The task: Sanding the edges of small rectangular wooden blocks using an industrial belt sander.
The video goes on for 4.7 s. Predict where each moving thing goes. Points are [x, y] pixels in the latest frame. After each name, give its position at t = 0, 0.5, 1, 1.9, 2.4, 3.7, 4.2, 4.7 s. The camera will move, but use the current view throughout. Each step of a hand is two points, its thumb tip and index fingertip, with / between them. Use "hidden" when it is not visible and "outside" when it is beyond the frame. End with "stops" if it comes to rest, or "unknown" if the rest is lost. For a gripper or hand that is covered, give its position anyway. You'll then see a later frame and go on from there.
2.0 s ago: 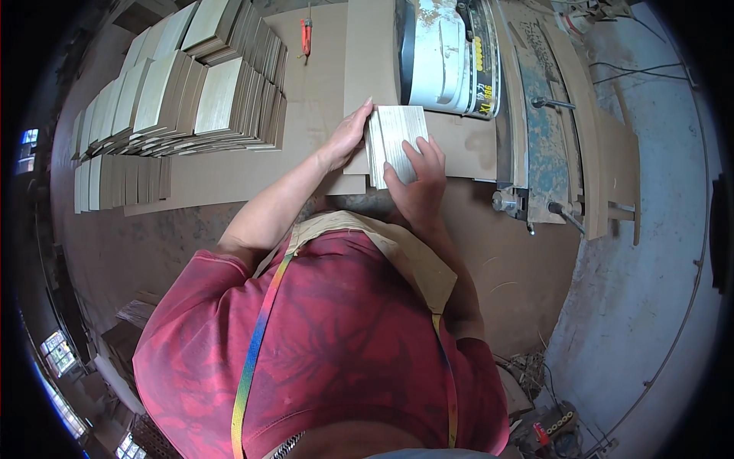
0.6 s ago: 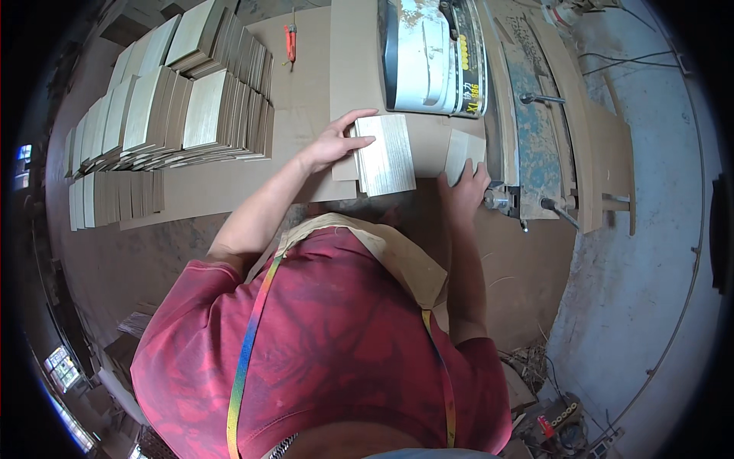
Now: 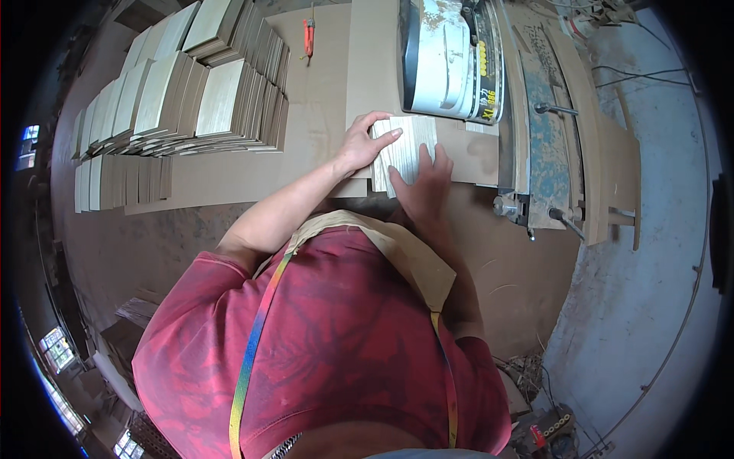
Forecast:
stack of thin wooden blocks: [401, 151] [399, 153] [429, 157] [428, 158] [397, 152] stops
thin wooden block: [415, 146] [476, 147] hidden hidden hidden hidden hidden hidden
thin wooden block: hidden hidden hidden [471, 161] [473, 142] hidden hidden hidden
thin wooden block: hidden hidden hidden hidden hidden hidden [419, 143] [468, 172]
left hand: [394, 136]/[390, 118] [387, 141]/[385, 119] [423, 143]/[412, 122] [427, 142]/[417, 125] [389, 134]/[387, 119] [392, 130]/[387, 113] [393, 130]/[388, 113] [389, 135]/[387, 118]
right hand: [394, 168]/[420, 148] [459, 159]/[476, 151] [440, 181]/[458, 160] [450, 183]/[475, 165] [458, 147]/[471, 135] [432, 137]/[448, 124] [411, 169]/[431, 148] [454, 195]/[473, 180]

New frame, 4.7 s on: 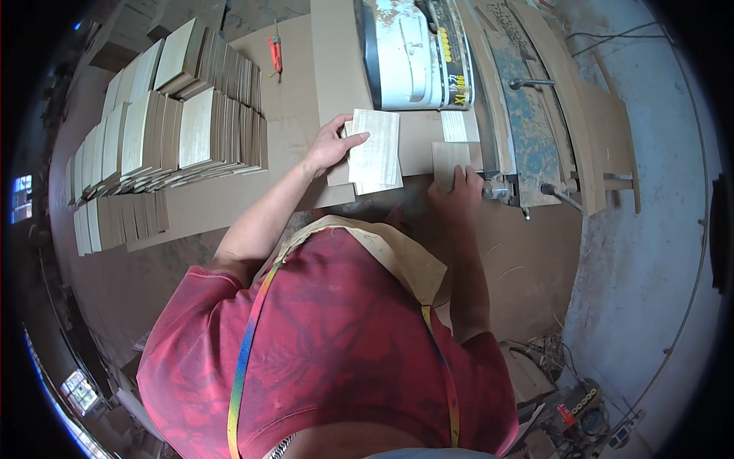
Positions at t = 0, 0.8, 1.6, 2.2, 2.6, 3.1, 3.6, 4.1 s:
thin wooden block: hidden hidden hidden [465, 135] [463, 115] hidden hidden hidden
thin wooden block: hidden hidden hidden hidden [409, 147] [467, 130] hidden hidden
thin wooden block: hidden hidden hidden hidden hidden hidden [460, 149] [461, 118]
right hand: [439, 190]/[456, 171] [402, 145]/[421, 126] [409, 142]/[427, 124] [448, 142]/[463, 129] [400, 172]/[421, 147] [443, 129]/[454, 117] [442, 170]/[462, 152] [386, 166]/[406, 141]

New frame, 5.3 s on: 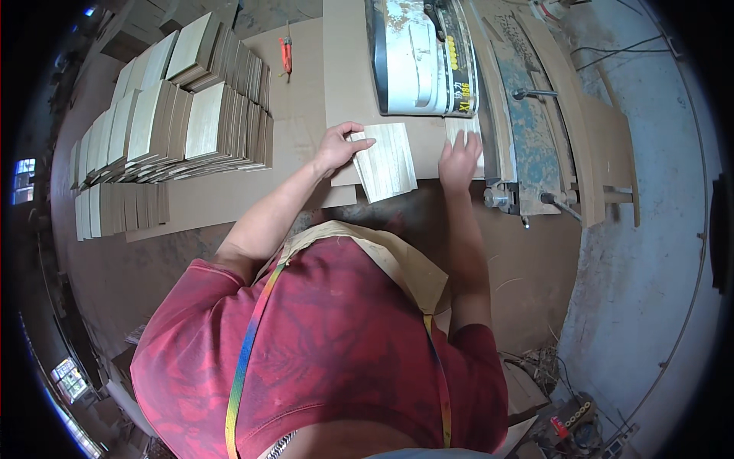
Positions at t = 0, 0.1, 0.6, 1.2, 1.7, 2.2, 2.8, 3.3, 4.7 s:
thin wooden block: hidden hidden hidden [448, 159] [460, 127] hidden hidden hidden hidden
thin wooden block: hidden hidden hidden hidden [395, 146] [464, 135] hidden hidden hidden
thin wooden block: hidden hidden hidden hidden hidden hidden [435, 154] [459, 130] hidden
right hand: [448, 146]/[459, 134] [433, 138]/[446, 126] [447, 168]/[461, 155] [428, 182]/[449, 165] [388, 163]/[407, 143] [445, 141]/[455, 130] [420, 175]/[435, 160] [390, 166]/[409, 145] [436, 136]/[447, 124]

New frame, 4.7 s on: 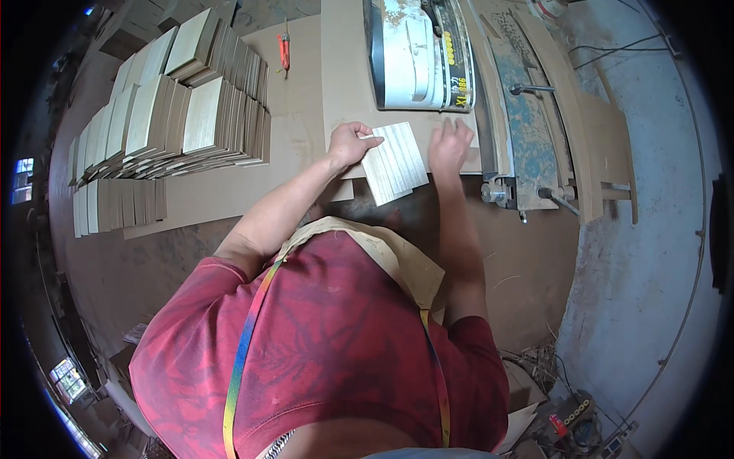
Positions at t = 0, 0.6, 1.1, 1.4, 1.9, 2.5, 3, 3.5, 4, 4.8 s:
stack of thin wooden blocks: [395, 162] [382, 168] [381, 161] [377, 162] [388, 160] [395, 166] hidden hidden hidden hidden
stack of thin wooden blocks: [203, 116] [203, 116] [203, 116] [203, 116] [203, 116] [203, 116] [203, 116] [203, 116] [275, 113] [304, 131]
thin wooden block: hidden hidden hidden hidden hidden hidden [460, 149] [479, 132] hidden hidden
left hand: [375, 143]/[372, 141] [366, 150]/[370, 142] [363, 143]/[360, 143] [362, 138]/[354, 145] [377, 140]/[364, 148] [378, 138]/[376, 142] [414, 145]/[415, 150] [322, 183]/[329, 185] [296, 173]/[302, 169] [319, 184]/[325, 189]
right hand: [431, 134]/[441, 121] [442, 146]/[451, 134] [443, 146]/[453, 136] [441, 149]/[449, 134] [391, 176]/[406, 153] [424, 138]/[438, 122] [440, 168]/[455, 152] [444, 149]/[445, 137] [348, 95]/[341, 104] [363, 118]/[354, 126]

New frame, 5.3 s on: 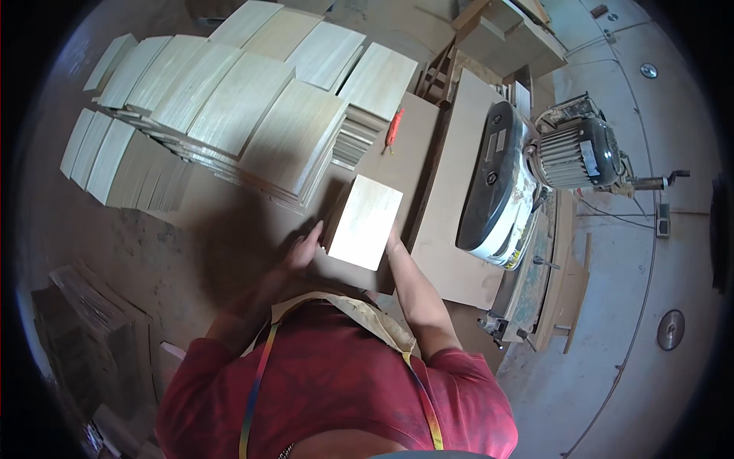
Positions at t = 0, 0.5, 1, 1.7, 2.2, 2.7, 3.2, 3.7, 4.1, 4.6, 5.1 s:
stack of thin wooden blocks: [364, 223] [364, 221] [375, 228] [462, 294] [484, 305] [468, 288] [466, 282] [484, 300] [461, 284] [484, 286] [493, 292]
thin wooden block: hidden hidden hidden hidden hidden [453, 269] [466, 250] hidden hidden hidden hidden
thin wooden block: hidden hidden hidden hidden hidden hidden hidden [456, 262] [467, 250] hidden hidden
thin wooden block: hidden hidden hidden hidden hidden hidden hidden hidden hidden [444, 253] [464, 250]
left hand: [318, 214]/[329, 222] [353, 206]/[350, 208] [360, 195]/[357, 186] [405, 222]/[408, 199] [394, 215]/[397, 196] [402, 224]/[410, 205] [410, 217]/[406, 200] [399, 225]/[407, 210] [406, 234]/[406, 217] [399, 219]/[403, 211] [404, 224]/[405, 205]
right hand: [384, 203]/[369, 205] [364, 224]/[366, 225] [366, 217]/[372, 205] [418, 252]/[422, 239] [389, 258]/[415, 243] [437, 281]/[453, 275] [437, 241]/[450, 235] [434, 272]/[451, 267] [416, 257]/[436, 245] [417, 269]/[443, 254] [447, 246]/[460, 240]

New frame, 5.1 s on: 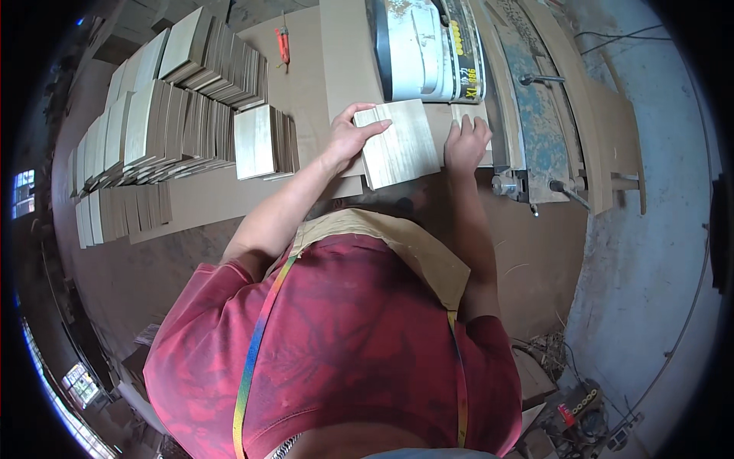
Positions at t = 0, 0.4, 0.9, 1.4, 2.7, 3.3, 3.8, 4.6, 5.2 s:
stack of thin wooden blocks: [397, 143] [392, 141] [388, 152] [383, 149] [394, 147] [388, 151] [397, 136] [425, 139] [415, 146]
thin wooden block: hidden hidden [459, 177] [462, 140] hidden hidden hidden hidden hidden
left hand: [384, 129]/[378, 112] [373, 110]/[379, 110] [367, 133]/[372, 116] [368, 125]/[368, 112] [382, 127]/[377, 112] [373, 142]/[375, 120] [384, 115]/[379, 106] [415, 118]/[407, 115] [401, 129]/[397, 120]
right hand: [450, 130]/[460, 118] [392, 162]/[405, 139] [448, 197]/[461, 180] [449, 166]/[461, 150] [415, 135]/[435, 115] [458, 158]/[471, 144] [460, 135]/[470, 124] [453, 130]/[467, 118] [463, 176]/[478, 159]

